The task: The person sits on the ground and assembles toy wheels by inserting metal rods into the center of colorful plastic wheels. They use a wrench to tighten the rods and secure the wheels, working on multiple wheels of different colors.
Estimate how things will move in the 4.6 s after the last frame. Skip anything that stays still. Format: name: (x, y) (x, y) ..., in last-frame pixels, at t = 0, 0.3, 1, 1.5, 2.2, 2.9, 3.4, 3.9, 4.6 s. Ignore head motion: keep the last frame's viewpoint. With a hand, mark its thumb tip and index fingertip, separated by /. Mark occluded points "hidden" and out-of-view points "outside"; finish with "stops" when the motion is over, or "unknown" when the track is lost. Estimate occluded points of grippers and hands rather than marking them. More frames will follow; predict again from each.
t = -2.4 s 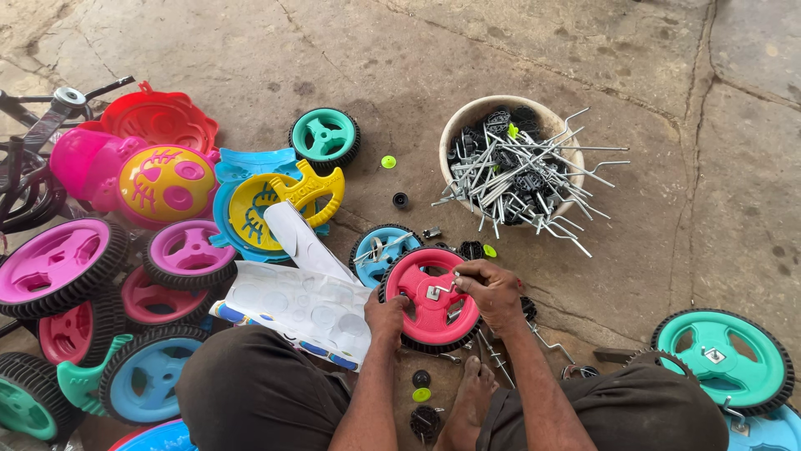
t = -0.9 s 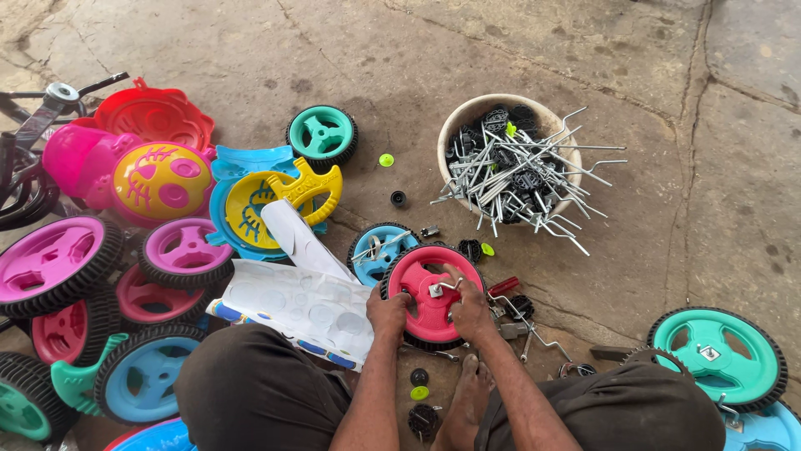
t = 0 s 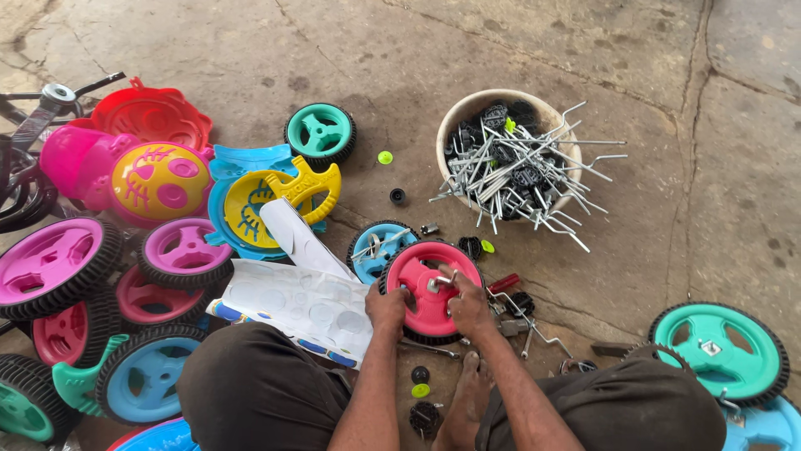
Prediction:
bent metal crank rod: (448, 281) (452, 286) (452, 286) (453, 284) (450, 282) (458, 279) (459, 281) (456, 279) (464, 283)
right hand: (458, 297)/(444, 264) (454, 294)/(444, 261) (444, 293)/(442, 264) (437, 287)/(438, 263) (436, 282)/(435, 261) (440, 283)/(443, 260) (459, 294)/(448, 258) (441, 290)/(440, 273) (445, 290)/(448, 276)

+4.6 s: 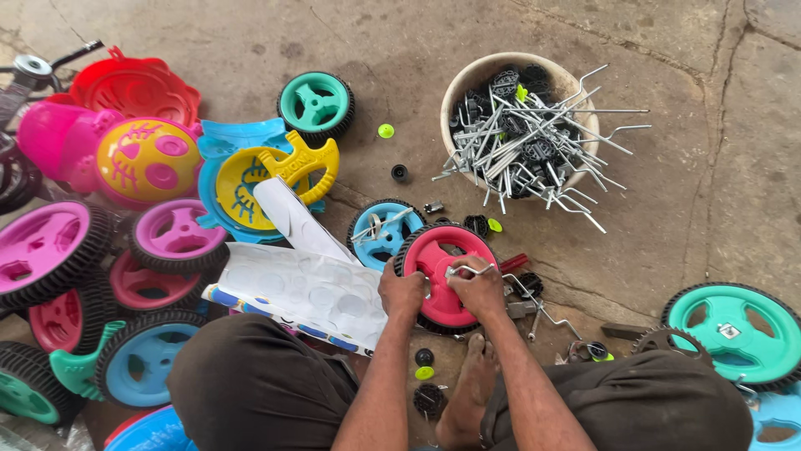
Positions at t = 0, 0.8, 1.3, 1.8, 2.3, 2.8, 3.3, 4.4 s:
right hand: (449, 276)/(453, 261) (443, 271)/(448, 261) (434, 269)/(446, 262) (439, 268)/(450, 264) (441, 277)/(446, 266) (446, 265)/(452, 262) stops

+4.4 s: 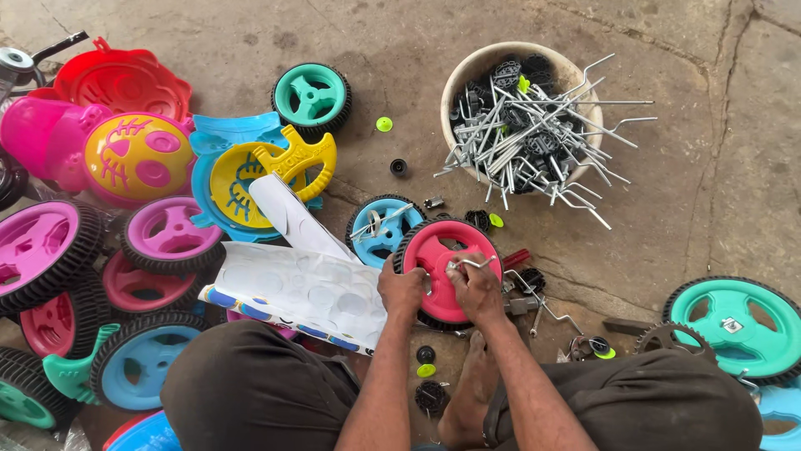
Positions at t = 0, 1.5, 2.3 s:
red toy wheel with black tire: (448, 272) (403, 192) (405, 183)
bent metal crank rod: (473, 263) (454, 209) (464, 216)
metal wrench: hidden (409, 323) (542, 240)
left hand: (426, 261)/(390, 241) (373, 193)/(343, 156) (372, 194)/(329, 138)
right hand: (443, 263)/(455, 258) (411, 321)/(404, 297) (559, 244)/(553, 237)

